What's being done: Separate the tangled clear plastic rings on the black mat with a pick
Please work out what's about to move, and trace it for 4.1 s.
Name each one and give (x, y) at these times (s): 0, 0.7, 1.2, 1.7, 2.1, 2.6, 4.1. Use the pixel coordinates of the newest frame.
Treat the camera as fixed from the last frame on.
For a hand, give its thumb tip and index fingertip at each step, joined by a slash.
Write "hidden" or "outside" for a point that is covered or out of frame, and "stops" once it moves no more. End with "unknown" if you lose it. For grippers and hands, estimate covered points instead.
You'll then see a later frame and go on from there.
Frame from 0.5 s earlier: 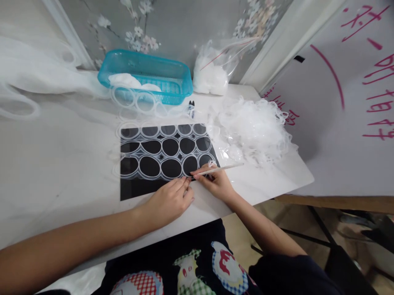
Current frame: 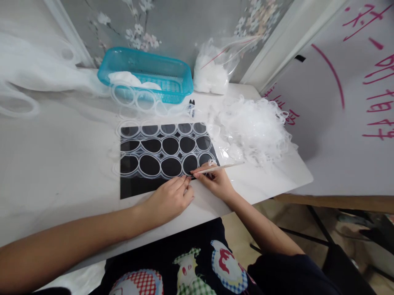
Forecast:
white pick tool: (217, 168) (215, 195) (216, 195) (248, 129) (235, 162) (241, 151) (233, 162)
left hand: (192, 195)/(189, 189) (193, 191)/(190, 187) (194, 191)/(189, 189) (189, 189)/(186, 188) (201, 193)/(200, 185) (206, 178)/(207, 168) (204, 187)/(206, 176)
right hand: (195, 174)/(190, 173) (198, 181)/(188, 177) (196, 181)/(187, 175) (218, 135)/(209, 133) (212, 165)/(208, 165) (216, 156)/(211, 158) (211, 166)/(207, 167)

